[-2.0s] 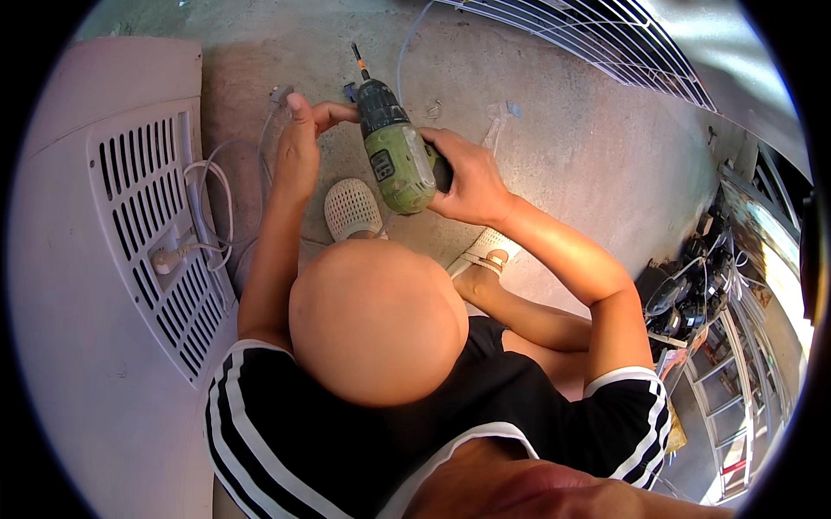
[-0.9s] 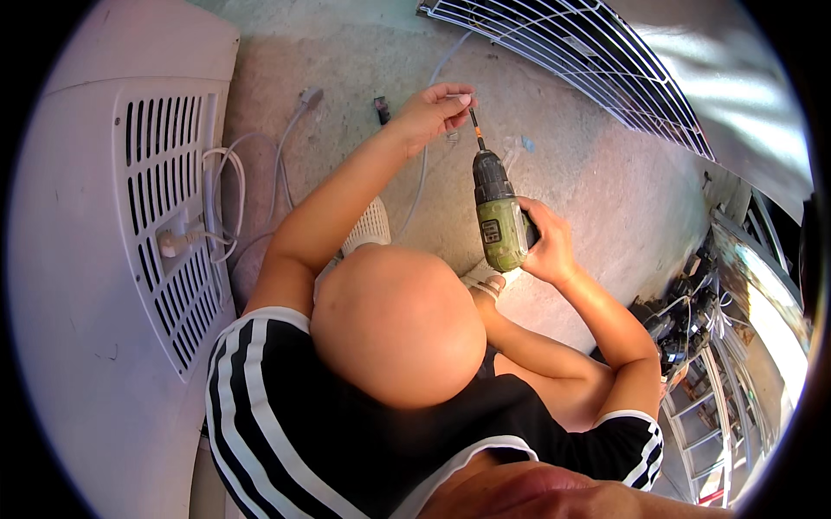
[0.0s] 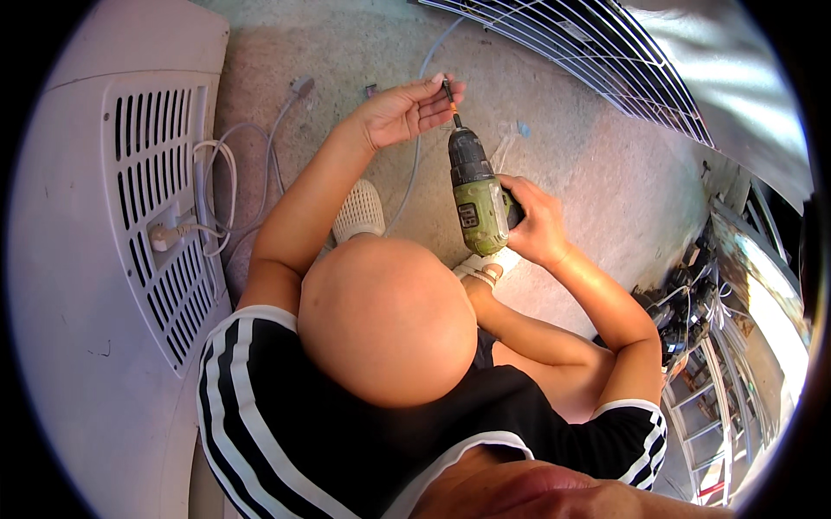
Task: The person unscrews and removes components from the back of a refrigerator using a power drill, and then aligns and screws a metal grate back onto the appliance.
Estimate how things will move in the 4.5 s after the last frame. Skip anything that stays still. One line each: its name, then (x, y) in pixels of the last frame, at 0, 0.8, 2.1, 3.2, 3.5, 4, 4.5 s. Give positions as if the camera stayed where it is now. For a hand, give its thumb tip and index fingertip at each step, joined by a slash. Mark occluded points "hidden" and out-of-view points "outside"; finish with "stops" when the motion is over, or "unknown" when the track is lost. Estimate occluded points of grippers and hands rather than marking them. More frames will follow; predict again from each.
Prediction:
green cordless drill: (479, 201) (399, 93) (394, 97) stops
small metal screw: (444, 80) (411, 3) stops
left hand: (434, 76)/(450, 79) outside (412, 5)/(408, 2) (402, 108)/(372, 103) (397, 105)/(371, 101) (398, 102)/(369, 97) (381, 110)/(368, 108)
right hand: (493, 217)/(497, 178) (423, 124)/(431, 82) (419, 130)/(429, 85) (409, 119)/(423, 85) (409, 119)/(422, 85) (406, 120)/(421, 83) (413, 126)/(425, 86)

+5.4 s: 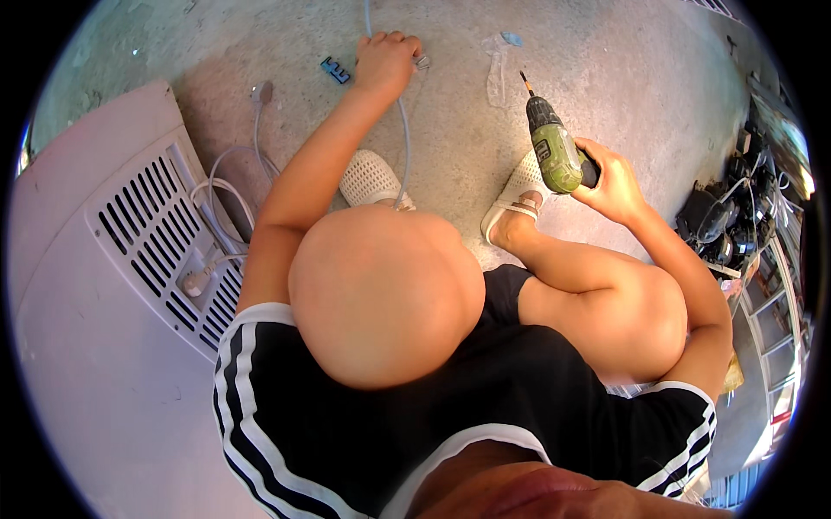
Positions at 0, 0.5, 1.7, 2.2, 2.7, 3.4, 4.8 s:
green cordless drill: (554, 149) (557, 155) (607, 129) (606, 124) (621, 95) (621, 67) (625, 65)
small metal screw: hidden hidden (589, 13) (579, 18) (632, 16) (636, 4) hidden
left hand: (412, 62)/(414, 54) (427, 66)/(424, 60) (591, 10)/(585, 14) (582, 13)/(578, 20) outside outside (593, 97)/(570, 64)
right hand: (575, 182)/(571, 145) (569, 187)/(578, 145) (588, 124)/(589, 117) (589, 122)/(588, 112) (605, 84)/(604, 77) (607, 55)/(605, 51) unknown

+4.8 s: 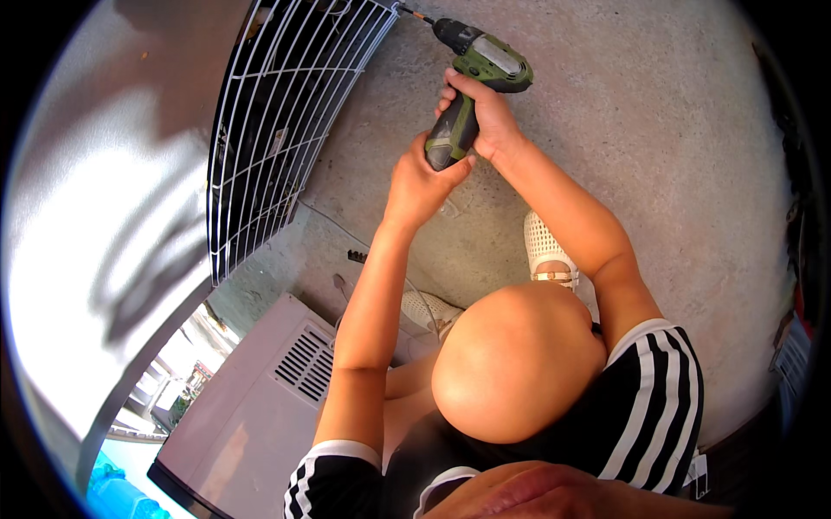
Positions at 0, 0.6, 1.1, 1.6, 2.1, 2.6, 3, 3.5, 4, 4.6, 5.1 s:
left hand: (474, 162)/(443, 145) (440, 125)/(418, 114) (358, 66)/(350, 65) (339, 64)/(352, 63) (343, 61)/(352, 62) stops

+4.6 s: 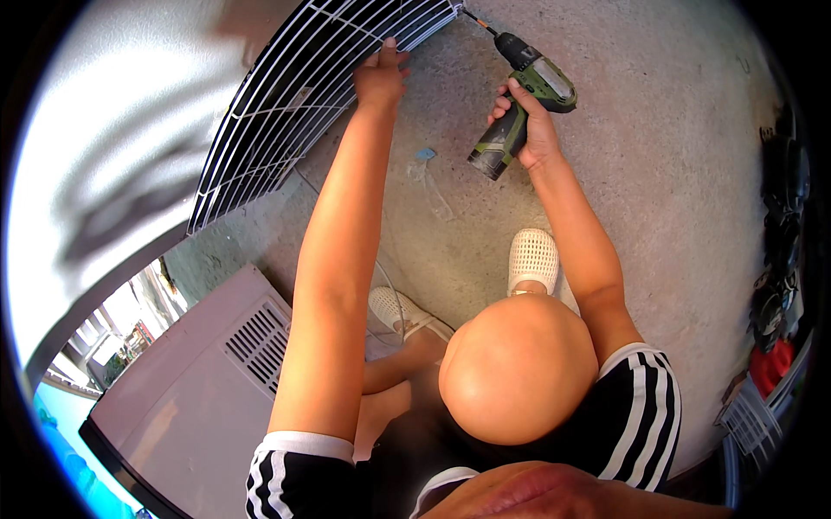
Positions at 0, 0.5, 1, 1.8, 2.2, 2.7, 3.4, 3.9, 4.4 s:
green cordless drill: (536, 84) (537, 88) (540, 82) (539, 82) (536, 79) (543, 81) (568, 131) (594, 165) (609, 164)
left hand: (394, 38)/(395, 47) (394, 39)/(394, 47) (394, 38)/(396, 45) (395, 39)/(396, 47) (395, 37)/(397, 46) (401, 35)/(407, 49) (448, 55)/(447, 52) (472, 2)/(482, 6) (526, 30)/(538, 31)
right hand: (512, 81)/(505, 90) (513, 89)/(504, 97) (512, 81)/(501, 88) (515, 78)/(503, 86) (510, 78)/(499, 84) (518, 75)/(512, 86) (546, 131)/(533, 134) (574, 164)/(559, 166) (591, 168)/(579, 170)

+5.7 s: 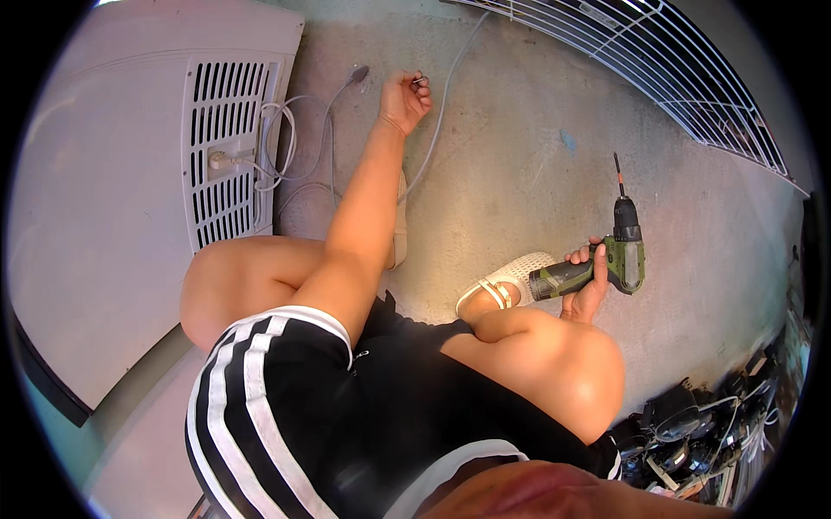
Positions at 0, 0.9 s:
left hand: (414, 73)/(419, 77) (431, 87)/(406, 96)

